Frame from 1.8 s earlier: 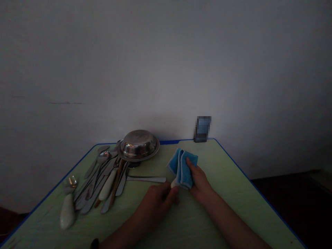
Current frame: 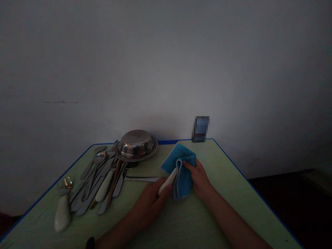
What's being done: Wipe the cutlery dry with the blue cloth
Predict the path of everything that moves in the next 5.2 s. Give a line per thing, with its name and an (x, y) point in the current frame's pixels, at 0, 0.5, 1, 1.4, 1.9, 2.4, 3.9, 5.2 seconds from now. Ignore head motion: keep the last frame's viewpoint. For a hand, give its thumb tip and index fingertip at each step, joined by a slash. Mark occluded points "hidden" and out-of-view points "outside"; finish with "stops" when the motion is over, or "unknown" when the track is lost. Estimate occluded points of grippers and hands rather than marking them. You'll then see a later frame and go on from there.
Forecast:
blue cloth: (181, 170) (178, 171) (183, 167) (182, 168) (182, 169) (175, 181) (177, 175) (179, 170)
white-handled fork: (172, 177) (167, 166) (179, 180) (177, 173) (174, 170) (174, 164) (173, 168) (166, 181)
left hand: (171, 185)/(171, 195) (156, 169)/(158, 166) (174, 199)/(177, 184) (170, 185)/(169, 177) (166, 180)/(165, 176) (170, 184)/(170, 181) (168, 178)/(172, 171) (171, 183)/(169, 171)
right hand: (183, 161)/(184, 156) (185, 158)/(180, 160) (186, 158)/(186, 157) (186, 157)/(185, 158) (186, 157)/(185, 158) (175, 165)/(174, 165) (180, 162)/(179, 160) (185, 159)/(183, 159)

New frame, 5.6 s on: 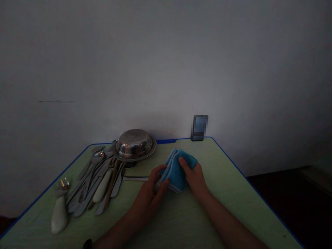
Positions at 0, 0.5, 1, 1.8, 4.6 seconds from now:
blue cloth: (177, 169) (177, 170) (179, 168) (177, 168) (169, 163)
left hand: (169, 180)/(167, 167) (169, 179)/(167, 167) (169, 182)/(169, 168) (168, 181)/(166, 177) unknown
right hand: (181, 159)/(180, 161) (182, 159)/(178, 161) (184, 160)/(182, 159) (180, 160)/(180, 159) (176, 151)/(174, 155)

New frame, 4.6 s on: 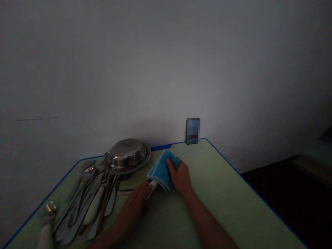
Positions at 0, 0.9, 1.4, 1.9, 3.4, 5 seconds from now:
blue cloth: (163, 171) (173, 158) (173, 158) (169, 156) (173, 160) (174, 157)
white-handled fork: hidden (159, 170) (162, 174) (159, 172) (164, 176) (161, 174)
right hand: (169, 158)/(168, 162) (179, 155)/(177, 153) (176, 157)/(175, 152) (171, 159)/(167, 157) (172, 156)/(172, 154) (176, 153)/(175, 155)

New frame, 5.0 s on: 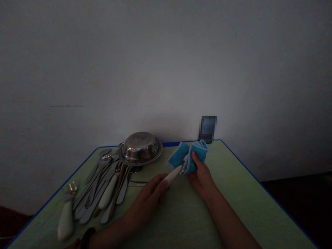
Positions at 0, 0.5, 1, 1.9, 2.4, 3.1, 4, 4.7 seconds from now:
blue cloth: (189, 156) (187, 153) (184, 154) (177, 176) (186, 187) (187, 197) (184, 183) (180, 166)
white-handled fork: (175, 172) (172, 166) (169, 163) (172, 164) (177, 170) (172, 181) (167, 172) (164, 168)
left hand: (169, 181)/(171, 185) (166, 176)/(169, 179) (165, 175)/(167, 174) (173, 185)/(175, 180) (157, 171)/(157, 182) (165, 177)/(166, 185) (159, 170)/(161, 170) (156, 169)/(159, 168)
right hand: (192, 152)/(190, 154) (192, 153)/(187, 151) (188, 163)/(186, 156) (182, 160)/(177, 164) (181, 168)/(180, 170) (178, 178)/(177, 179) (190, 155)/(176, 155) (171, 181)/(172, 168)

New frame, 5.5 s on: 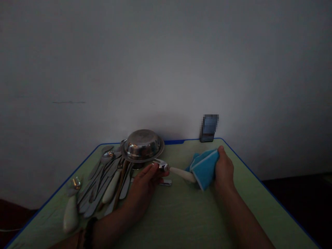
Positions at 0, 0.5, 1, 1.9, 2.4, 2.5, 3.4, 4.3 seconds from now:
blue cloth: (204, 168) (203, 167) (188, 172) (182, 185) (175, 159) (178, 152) (201, 176) (210, 167)
white-handled fork: (176, 172) (182, 199) (184, 209) stops
left hand: (159, 165)/(163, 166) (172, 177)/(172, 172) (174, 187)/(175, 172) (172, 176)/(169, 168) (169, 142)/(171, 124) (163, 133)/(166, 135) (178, 133)/(178, 133) (181, 129)/(183, 135)
right hand: (219, 147)/(216, 156) (217, 152)/(208, 153) (205, 148)/(198, 152) (197, 198)/(182, 174) (196, 123)/(184, 120) (198, 116)/(188, 113) (192, 129)/(197, 143) (203, 142)/(201, 145)

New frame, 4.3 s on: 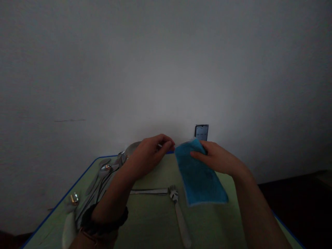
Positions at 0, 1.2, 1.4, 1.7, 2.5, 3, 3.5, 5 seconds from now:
blue cloth: (199, 174) (206, 170) (197, 153) (190, 169) (194, 175) (192, 172) (181, 175) (202, 181)
white-handled fork: (179, 214) (198, 199) (193, 182) (191, 160) (177, 148) (175, 149) (184, 161) (182, 154)
left hand: (173, 144)/(175, 148) (182, 190)/(183, 188) (183, 165)/(184, 163) (172, 147)/(173, 143) (178, 143)/(173, 153) (171, 135)/(170, 143) (174, 139)/(172, 146) (170, 135)/(171, 141)
right hand: (192, 154)/(191, 155) (201, 153)/(202, 155) (201, 149)/(198, 147) (200, 154)/(192, 154) (182, 160)/(188, 149) (190, 176)/(185, 155) (185, 156)/(181, 145) (191, 166)/(191, 169)

